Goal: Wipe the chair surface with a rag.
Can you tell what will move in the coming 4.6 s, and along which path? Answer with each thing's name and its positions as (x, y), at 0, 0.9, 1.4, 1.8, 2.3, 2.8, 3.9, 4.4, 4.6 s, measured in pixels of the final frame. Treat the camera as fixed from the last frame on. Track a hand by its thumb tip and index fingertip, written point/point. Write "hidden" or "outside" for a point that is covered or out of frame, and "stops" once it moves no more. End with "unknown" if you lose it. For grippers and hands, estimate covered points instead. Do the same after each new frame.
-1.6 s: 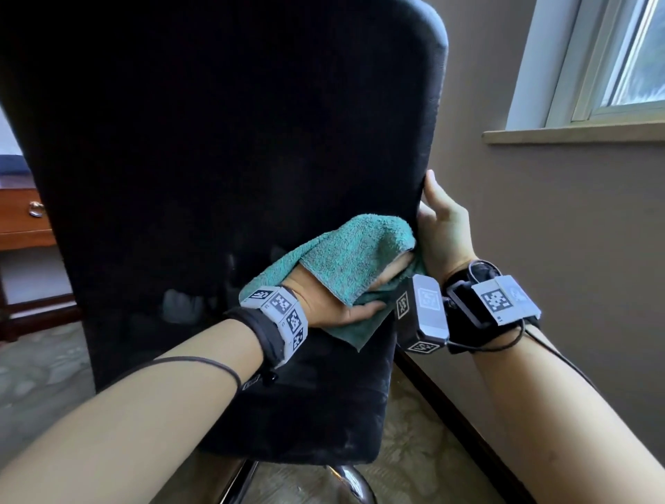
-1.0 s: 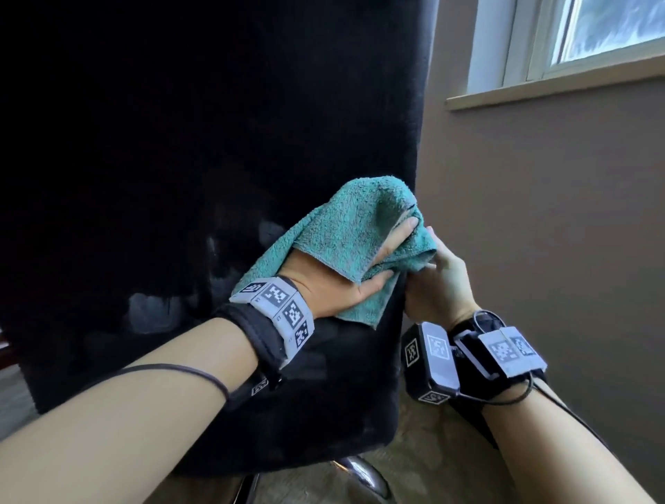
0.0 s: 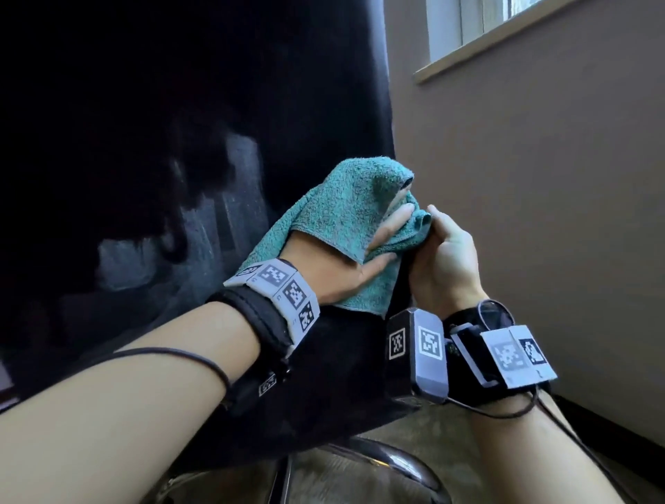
teal cleaning rag: (348, 221) (356, 233) (339, 263) (278, 271) (302, 268) (298, 226) (176, 81) (200, 188) (196, 172)
left hand: (391, 255)/(407, 205) (387, 271)/(408, 215) (373, 304)/(396, 252) (316, 306)/(334, 245) (347, 311)/(357, 247) (341, 265)/(351, 202) (237, 122)/(214, 19) (233, 191)/(248, 130) (210, 163)/(191, 80)
right hand: (427, 211)/(385, 207) (406, 249)/(397, 243) (401, 233)/(386, 253) (412, 231)/(392, 243) (414, 233)/(395, 253) (416, 232)/(402, 264) (333, 184)/(363, 143) (257, 158)/(252, 174) (238, 169)/(218, 151)

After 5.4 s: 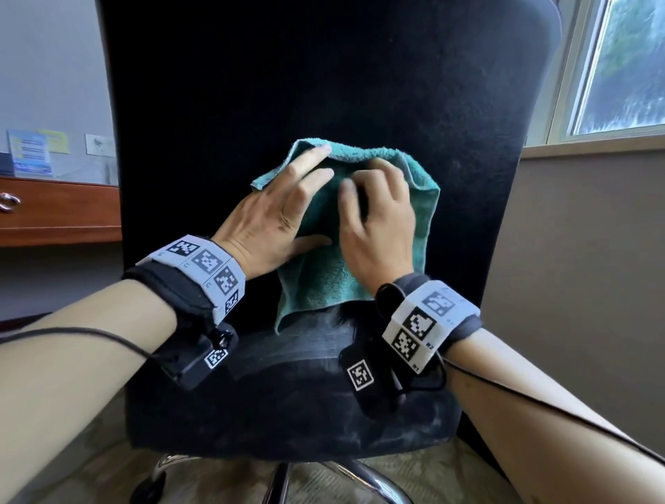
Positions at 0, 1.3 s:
teal cleaning rag: (338, 223) (278, 283)
left hand: (328, 237)/(330, 171) (120, 193)/(139, 224)
right hand: (348, 179)/(351, 180) (217, 322)/(203, 271)

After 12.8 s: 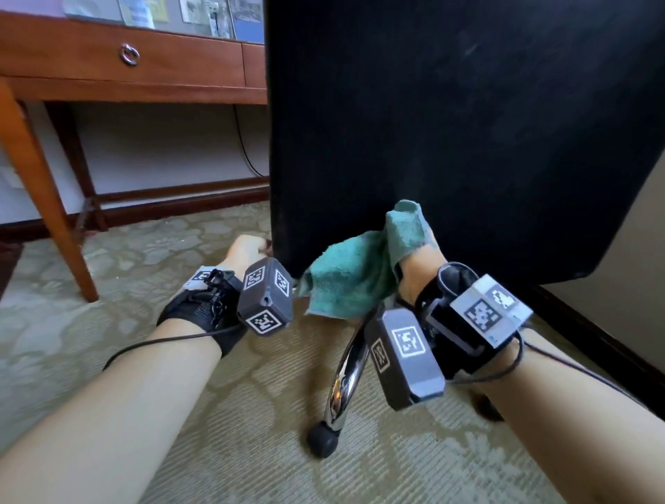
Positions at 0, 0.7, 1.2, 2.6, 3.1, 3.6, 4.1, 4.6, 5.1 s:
teal cleaning rag: (369, 265) (326, 268) (297, 229) outside outside outside outside outside outside
left hand: (263, 253)/(259, 253) (253, 233)/(279, 254) (234, 243)/(254, 236) outside outside outside outside outside outside
right hand: (386, 201)/(389, 228) (304, 299)/(297, 273) (276, 268)/(262, 245) (393, 55)/outside outside outside outside unknown

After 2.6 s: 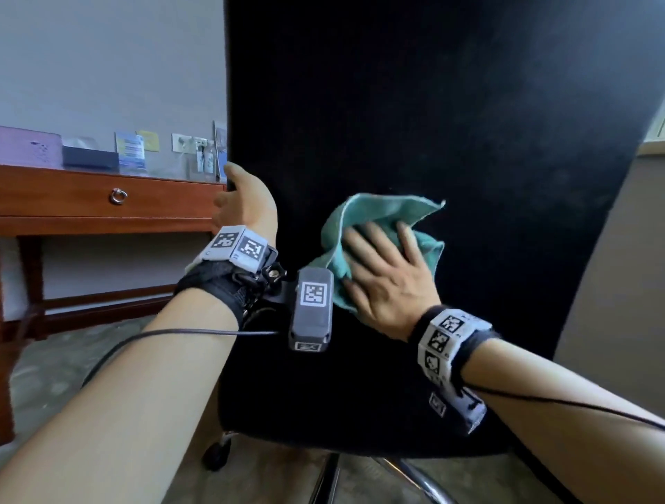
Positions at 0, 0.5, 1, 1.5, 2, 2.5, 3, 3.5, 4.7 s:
teal cleaning rag: (376, 237) (320, 149) (254, 51) outside outside outside (651, 10) (624, 167) outside
left hand: (225, 164)/(226, 193) (196, 56)/(229, 125) (182, 65)/(225, 101) outside outside outside outside outside (282, 43)/outside
right hand: (349, 279)/(338, 238) (300, 181)/(291, 147) (224, 68)/(223, 56) outside outside outside outside (593, 138)/(576, 155) outside

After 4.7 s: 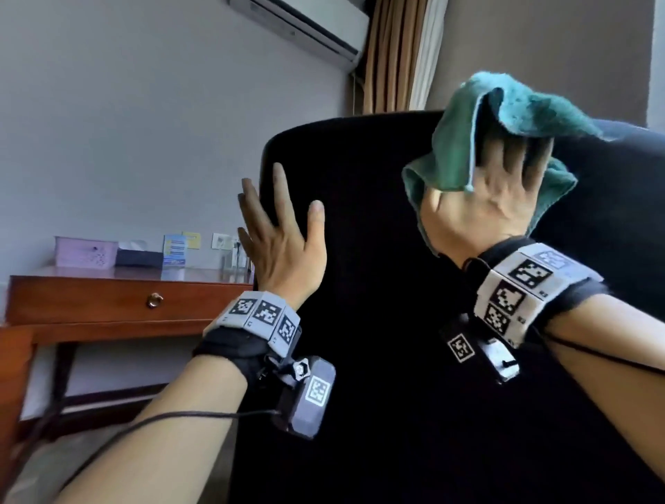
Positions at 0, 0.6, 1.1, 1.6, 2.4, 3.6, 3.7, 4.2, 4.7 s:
teal cleaning rag: (488, 146) (286, 188) (262, 385) (322, 401) (396, 313) (608, 337) (642, 320) (402, 324) (359, 286)
left hand: (313, 202)/(271, 166) (244, 226)/(265, 210) (208, 334)/(251, 338) (237, 370)/(243, 380) (292, 296)/(291, 289) (428, 316)/(387, 274) (374, 307)/(339, 274) (238, 314)/(248, 321) (206, 377)/(248, 391)
right hand: (428, 162)/(469, 112) (275, 214)/(264, 185) (249, 423)/(242, 393) (309, 435)/(298, 405) (378, 336)/(372, 304) (575, 359)/(580, 337) (598, 342)/(602, 307) (370, 359)/(374, 341) (325, 330)/(332, 298)

